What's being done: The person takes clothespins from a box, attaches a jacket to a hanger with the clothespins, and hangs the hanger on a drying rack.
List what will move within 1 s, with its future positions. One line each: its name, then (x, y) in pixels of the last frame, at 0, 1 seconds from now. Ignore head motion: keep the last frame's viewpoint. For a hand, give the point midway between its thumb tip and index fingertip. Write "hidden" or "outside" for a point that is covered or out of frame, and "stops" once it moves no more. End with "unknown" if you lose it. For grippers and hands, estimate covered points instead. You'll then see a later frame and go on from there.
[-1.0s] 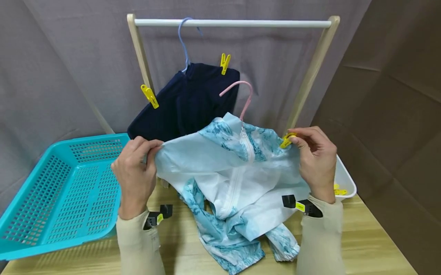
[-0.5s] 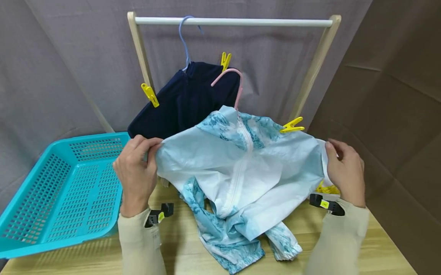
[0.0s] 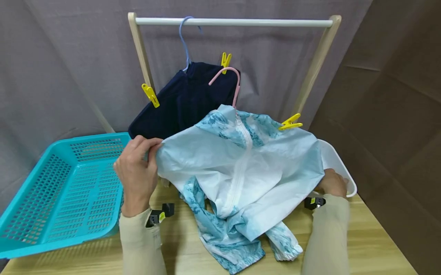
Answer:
right hand: (327, 181) (340, 153)

